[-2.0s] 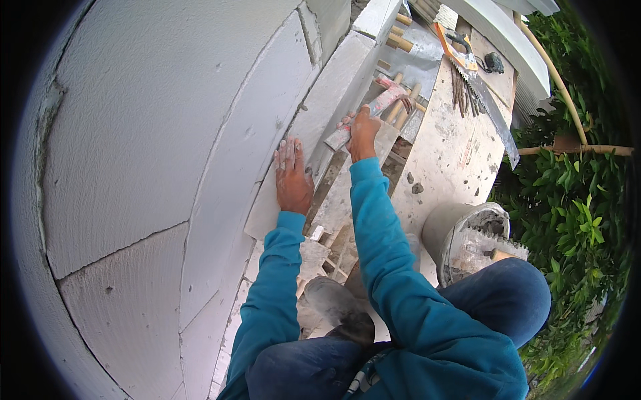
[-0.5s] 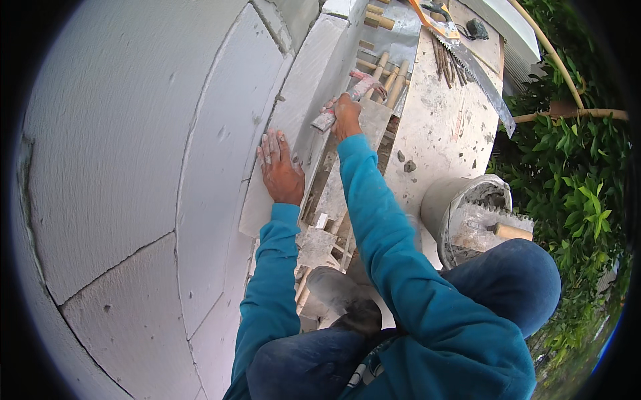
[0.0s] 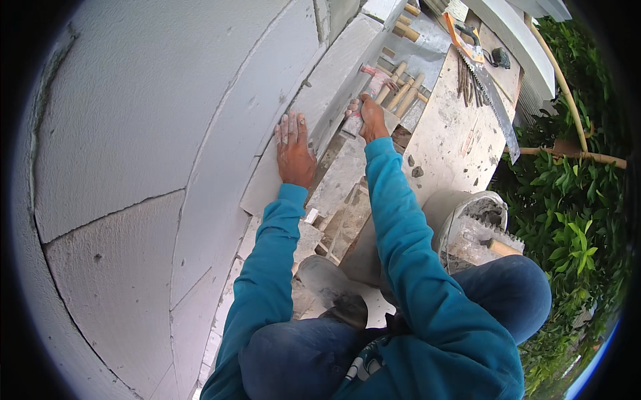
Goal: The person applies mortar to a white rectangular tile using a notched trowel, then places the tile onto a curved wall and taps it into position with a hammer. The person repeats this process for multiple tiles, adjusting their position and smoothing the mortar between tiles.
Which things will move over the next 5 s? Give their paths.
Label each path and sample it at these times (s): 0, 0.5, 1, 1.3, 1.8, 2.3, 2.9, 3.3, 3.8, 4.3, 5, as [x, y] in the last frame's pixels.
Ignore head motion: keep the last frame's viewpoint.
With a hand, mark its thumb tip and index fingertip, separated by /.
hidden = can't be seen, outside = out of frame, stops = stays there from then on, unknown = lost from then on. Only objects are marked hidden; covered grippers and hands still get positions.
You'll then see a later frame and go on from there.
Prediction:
red and white claw hammer: [367, 98] [357, 156] [339, 166] [342, 161] [363, 130] [359, 111] [367, 112] [373, 123] [369, 133] [356, 134] [404, 73]
left hand: [307, 145]/[301, 115] [281, 227]/[269, 218] [263, 198]/[268, 191] [262, 196]/[269, 192] [261, 199]/[266, 195] [259, 200]/[265, 195] [258, 200]/[258, 196] [256, 199]/[258, 194] [259, 200]/[261, 197] [254, 200]/[257, 195] [254, 196]/[258, 192]
right hand: [361, 95]/[359, 97] [353, 151]/[349, 154] [333, 162]/[330, 167] [337, 156]/[334, 160] [353, 126]/[350, 128] [351, 111]/[348, 113] [360, 106]/[359, 110] [362, 116]/[365, 117] [358, 125]/[357, 128] [347, 129]/[344, 130] [394, 67]/[408, 72]

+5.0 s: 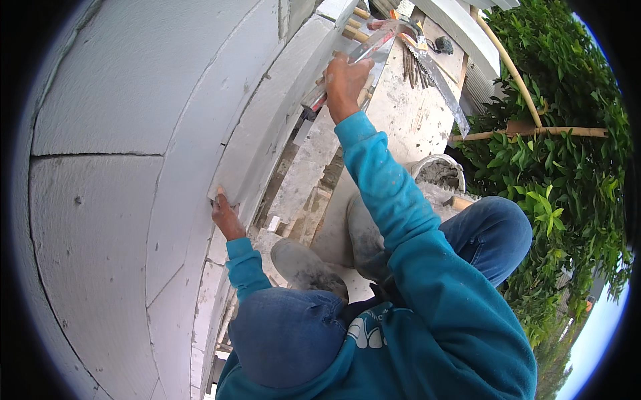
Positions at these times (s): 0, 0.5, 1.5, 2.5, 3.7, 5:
red and white claw hammer: [356, 60] [437, 79] [414, 115] [414, 115] [414, 115] [423, 114]
notched trowel with wooden handle: [446, 200] [446, 200] [446, 212] [452, 84] [423, 76] [429, 90]
left hand: [222, 188]/[225, 186] [221, 190]/[222, 187] [261, 205]/[263, 210] [275, 187]/[272, 187] [284, 190]/[282, 189] [241, 209]/[216, 194]
right hand: [346, 55]/[359, 58] [444, 93]/[445, 81] [453, 206]/[463, 191] [455, 82]/[457, 79] [426, 99]/[421, 90] [417, 120]/[425, 116]

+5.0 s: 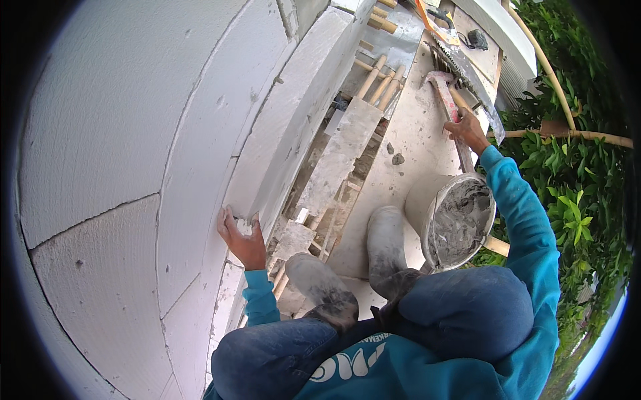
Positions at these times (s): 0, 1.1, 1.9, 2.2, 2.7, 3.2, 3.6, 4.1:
red and white claw hammer: [453, 118] [308, 256] [271, 255] [263, 237] [301, 248] [353, 128] [337, 97] [339, 83]
left hand: [255, 220]/[229, 206] [252, 213]/[234, 199] [258, 195]/[250, 168] [255, 194]/[246, 167] [245, 185]/[242, 163] [283, 140]/[279, 108] [293, 127]/[288, 87] [288, 129]/[287, 89]
right hand: [446, 125]/[455, 119] [310, 273]/[313, 255] [259, 260]/[262, 249] [262, 252]/[263, 248] [306, 268]/[300, 251] [352, 138]/[338, 127] [338, 91]/[327, 97] [337, 78]/[331, 82]

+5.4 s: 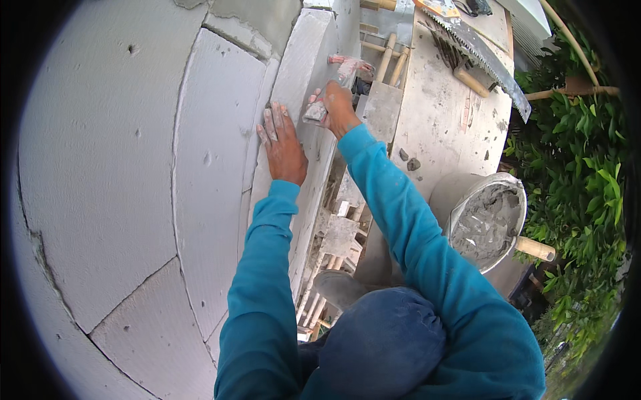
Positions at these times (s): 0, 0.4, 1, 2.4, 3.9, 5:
red and white claw hammer: [335, 87] [337, 83] [327, 86] [405, 127] stops
pointed mortar trowel with wooden handle: [522, 244] [522, 244] [522, 244] [522, 244] [521, 205] [497, 261]
left hand: [292, 145]/[283, 109] [293, 141]/[284, 105] [294, 136]/[285, 103] [304, 180]/[302, 148] [469, 198]/[468, 182] [464, 214]/[466, 180]
right hand: [327, 81]/[325, 84] [328, 79]/[320, 85] [319, 82]/[316, 87] [418, 141]/[409, 129] [518, 218]/[517, 214] [491, 279]/[491, 267]

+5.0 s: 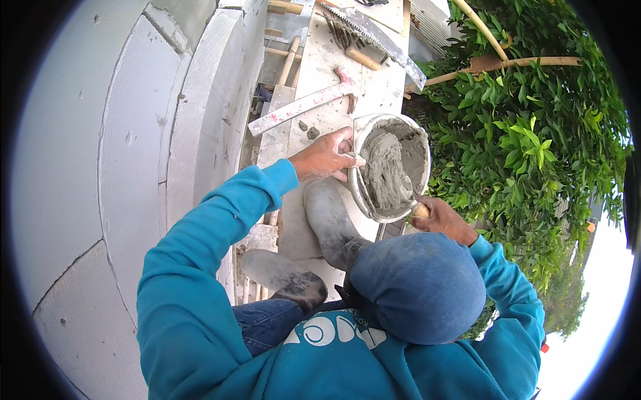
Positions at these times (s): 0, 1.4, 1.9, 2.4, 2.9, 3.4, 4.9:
pointed mortar trowel with wooden handle: [413, 203] [426, 176] [425, 171] [449, 162] [402, 213] [434, 176] [421, 187]
white mortar bucket: [389, 167] [384, 167] [382, 168] [383, 170] [382, 172] [376, 172] [383, 172]
right hand: [413, 222]/[410, 212] [435, 219]/[439, 203] [450, 211]/[446, 200] [478, 189]/[475, 181] [408, 228]/[412, 229] [449, 211]/[452, 203] [434, 221]/[441, 212]

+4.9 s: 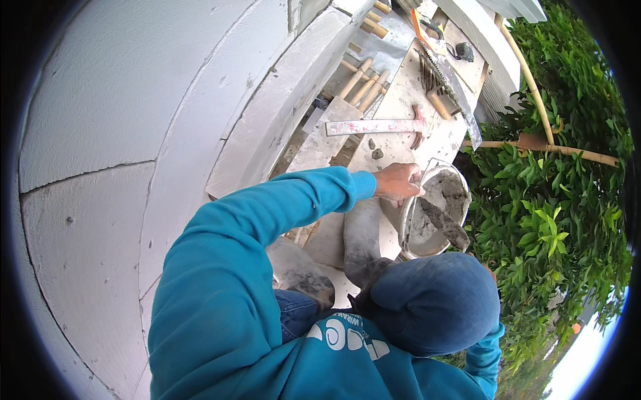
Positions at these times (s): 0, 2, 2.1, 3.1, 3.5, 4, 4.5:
left hand: [421, 194]/[415, 182] [362, 239]/[350, 228] [358, 222]/[349, 213] outside outside/[426, 395] outside [257, 352]/[265, 350]

